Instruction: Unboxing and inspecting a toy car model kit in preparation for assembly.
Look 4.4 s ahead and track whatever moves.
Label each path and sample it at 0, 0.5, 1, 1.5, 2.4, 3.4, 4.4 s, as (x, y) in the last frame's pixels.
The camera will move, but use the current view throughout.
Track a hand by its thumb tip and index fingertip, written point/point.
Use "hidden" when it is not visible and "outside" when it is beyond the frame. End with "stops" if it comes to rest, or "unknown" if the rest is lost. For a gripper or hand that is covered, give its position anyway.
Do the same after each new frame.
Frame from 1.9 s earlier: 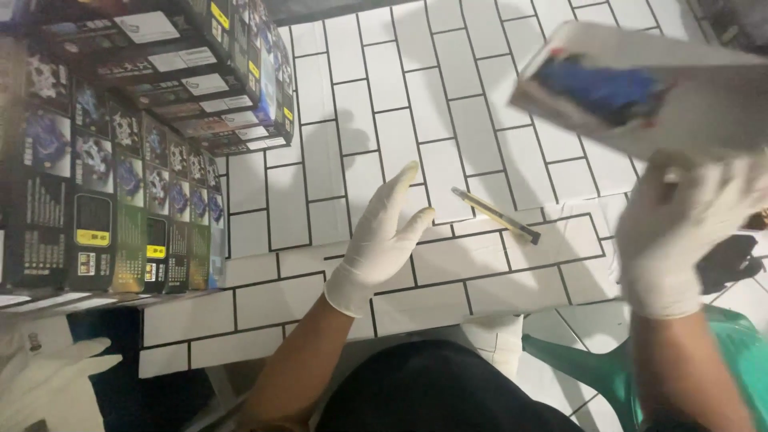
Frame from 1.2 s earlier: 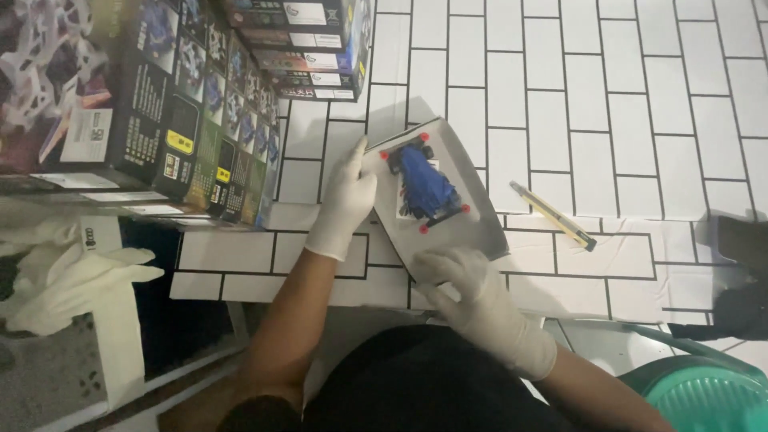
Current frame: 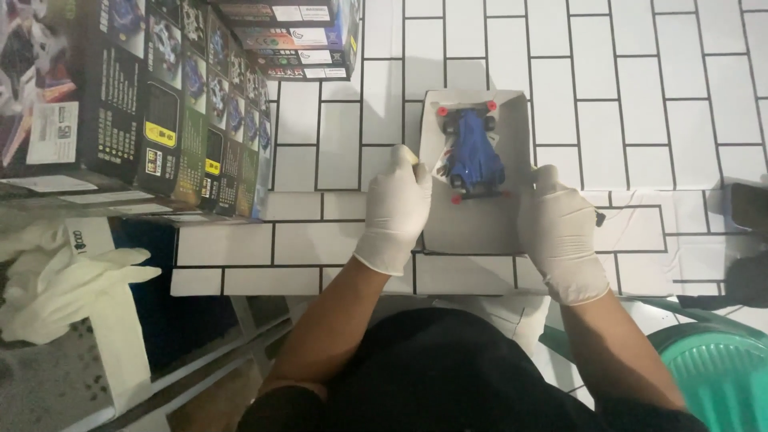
grey cardboard box tray: (475, 173) (488, 170) (401, 161) (372, 184) (415, 185) (403, 195) (403, 195)
cardboard box lid: (478, 175) (491, 172) (500, 161) stops
black toy car chassis: (473, 154) (485, 153) (400, 146) (372, 178) (422, 184) (394, 191) (391, 193)
blue toy car body shell: (473, 150) (485, 149) (400, 141) (372, 174) (422, 180) (393, 179) (388, 184)
small red roller: (491, 106) (506, 102) (423, 86) (385, 131) (433, 134) hidden hidden
small red roller: (442, 112) (454, 111) (363, 90) (341, 137) (390, 147) (368, 160) (366, 162)
small red roller: (506, 194) (521, 195) (439, 199) (407, 216) (459, 219) hidden hidden
small red roller: (456, 200) (466, 199) (375, 206) (357, 223) (410, 232) (421, 245) hidden
left hand: (417, 165)/(411, 168) (427, 168)/(425, 176) (345, 166)/(336, 153) (331, 179)/(318, 169) (368, 190)/(356, 169) (416, 216)/(393, 174) (410, 224)/(391, 184)
right hand: (530, 191)/(536, 189) (548, 186)/(548, 183) (464, 192)/(462, 174) (421, 228)/(418, 194) (468, 221)/(465, 191) (425, 162)/(427, 157) (389, 159)/(384, 151)

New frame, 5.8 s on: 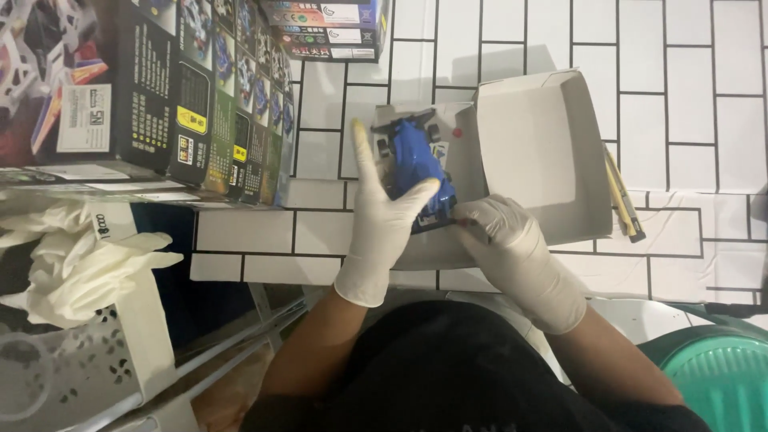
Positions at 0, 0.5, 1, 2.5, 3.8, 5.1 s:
black toy car chassis: (414, 172) (406, 171) (405, 167) (398, 166) (394, 171) (398, 192)
blue toy car body shell: (416, 166) (412, 167) (411, 160) (403, 157) (419, 190) (433, 168)
small red roller: hidden (397, 233) hidden (427, 222) hidden hidden
small black toy wheel: hidden (372, 146) (371, 151) (357, 148) (370, 172) (370, 165)
left hand: (441, 183)/(358, 122) (420, 163)/(399, 135) (424, 162)/(406, 136) (409, 145)/(385, 125) (422, 172)/(414, 156) (399, 191)/(410, 168)
right hand: (457, 230)/(455, 216) (446, 228)/(449, 210) (429, 230)/(434, 222) (456, 223)/(459, 200) (429, 225)/(444, 224) (447, 205)/(446, 182)

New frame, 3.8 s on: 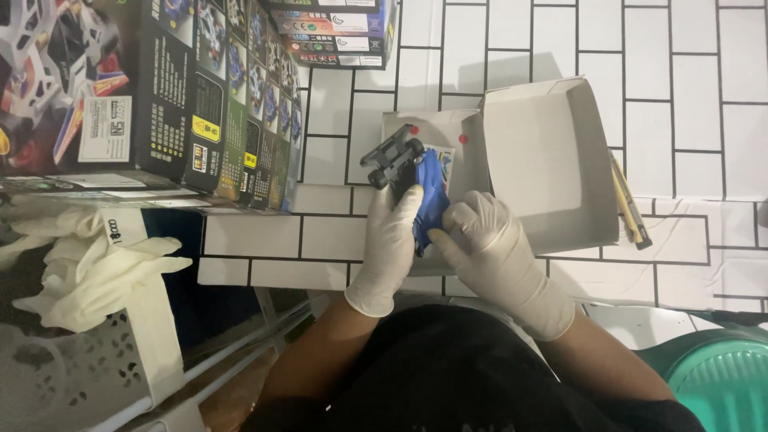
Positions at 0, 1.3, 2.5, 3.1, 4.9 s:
black toy car chassis: (402, 178) (405, 198) (419, 219) (425, 229) (408, 207)
blue toy car body shell: (430, 198) (444, 178) (439, 150) stops
small black toy wheel: (378, 179) (378, 172) (400, 186) (406, 188) (391, 169)
black toy wheel with metal axle: hidden hidden (441, 251) (448, 262) (427, 244)
left hand: (430, 179)/(422, 163) (407, 197)/(418, 174) (424, 227)/(432, 206) (423, 227)/(435, 220) (402, 209)/(414, 212)
right hand: (436, 231)/(451, 230) (454, 211)/(454, 189) (442, 200)/(440, 180) (432, 191)/(423, 182) (579, 225)/(575, 227)

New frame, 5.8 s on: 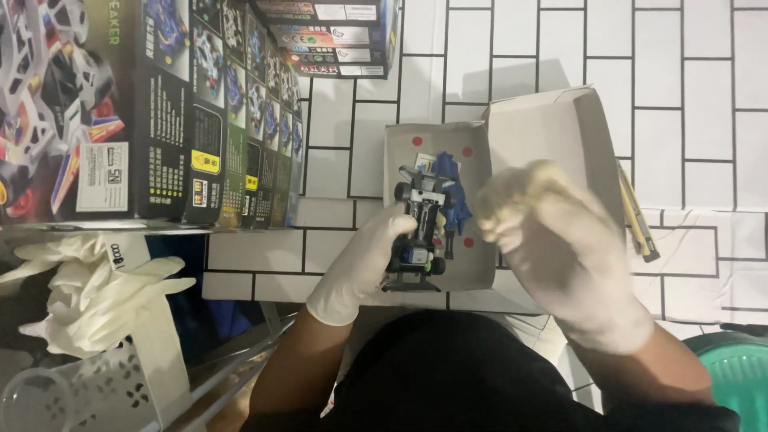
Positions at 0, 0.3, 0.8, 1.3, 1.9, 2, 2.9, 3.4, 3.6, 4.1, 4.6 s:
black toy car chassis: (421, 230) (425, 229) (426, 230) (420, 232) (429, 231) (430, 232) (422, 217) (418, 211) (422, 214) (422, 218) (385, 191)
small black toy wheel: (402, 192) (410, 195) (410, 194) (411, 194) (414, 192) (415, 193) (405, 179) (396, 176) (401, 182) (404, 182) (356, 159)
black toy wheel with metal axle: (438, 265) (442, 270) (449, 272) (442, 268) (446, 266) (447, 267) (439, 252) (437, 248) (441, 254) (444, 252) (417, 227)
left hand: (415, 225)/(432, 231) (415, 214)/(446, 231) (444, 219)/(444, 212) (436, 208)/(443, 196) (432, 211)/(440, 207) (431, 210)/(437, 208) (431, 189)/(432, 175) (417, 195)/(419, 166) (422, 202)/(423, 167) (424, 200)/(432, 177) (395, 182)/(381, 153)
right hand: (512, 220)/(499, 217) (497, 194)/(488, 203) (445, 217)/(446, 194) (438, 212)/(432, 193) (437, 208)/(429, 190) (437, 207)/(428, 191) (444, 194)/(435, 174) (450, 195)/(448, 176) (442, 188)/(439, 183) (447, 182)/(443, 191) (459, 215)/(457, 189)

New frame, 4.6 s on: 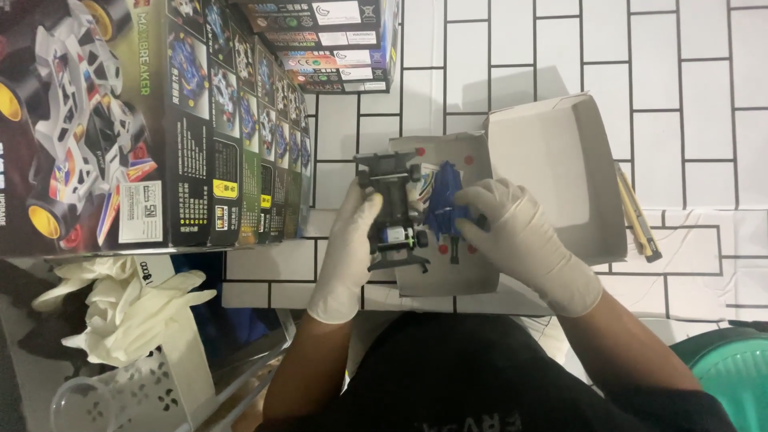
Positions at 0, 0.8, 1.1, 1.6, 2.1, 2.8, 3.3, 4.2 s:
black toy car chassis: (391, 211) (414, 221) (426, 218) (429, 242) (429, 242) (416, 228) (423, 233) (431, 247)
small black toy wheel: (364, 179) (389, 192) hidden hidden hidden hidden hidden (423, 223)
small black toy wheel: (415, 172) (505, 191) (490, 204) hidden hidden (406, 163) stops
black toy wheel with metal axle: (422, 239) (431, 246) (434, 250) (441, 255) (447, 261) stops
left hand: (400, 200)/(387, 170) (407, 189)/(400, 176) (419, 204)/(390, 164) (467, 198)/(487, 183) (448, 170)/(458, 154) (394, 215)/(390, 188) (407, 218)/(399, 198) (434, 237)/(434, 213)
right hand: (463, 223)/(461, 199) (490, 196)/(485, 172) (492, 209)/(475, 190) (462, 208)/(462, 190) (446, 179)/(447, 163) (416, 216)/(406, 180) (427, 212)/(423, 188) (458, 238)/(450, 230)

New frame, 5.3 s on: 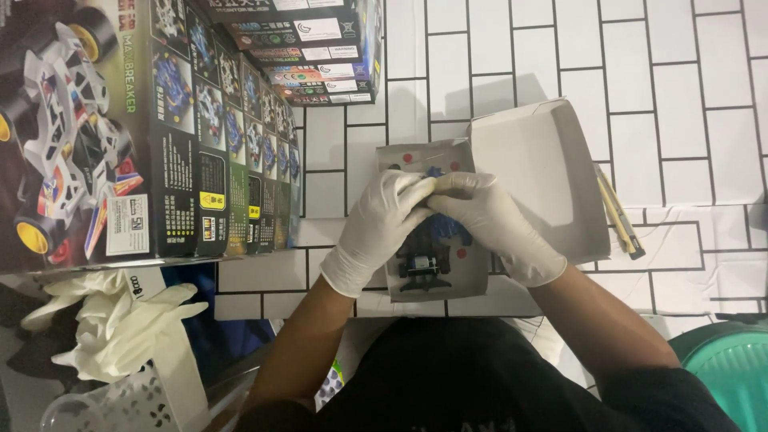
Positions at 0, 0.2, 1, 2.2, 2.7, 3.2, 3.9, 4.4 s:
black toy car chassis: (420, 250) (420, 250) (420, 250) (425, 230) (431, 195) (423, 195) (413, 180) (410, 193)
black toy wheel with metal axle: (444, 265) (444, 265) (444, 265) hidden (464, 225) (498, 221) (478, 232) (491, 232)
left hand: (431, 209)/(434, 182) (433, 205)/(438, 178) (430, 193)/(429, 167) (412, 199)/(406, 193) (447, 223)/(433, 206) (444, 213)/(424, 195) (410, 187)/(422, 170) (417, 199)/(416, 185)
right hand: (417, 204)/(418, 192) (427, 204)/(426, 192) (426, 185)/(426, 172) (446, 247)/(444, 213) (439, 240)/(442, 220) (484, 223)/(477, 220) (455, 243)/(454, 225) (466, 243)/(466, 219)

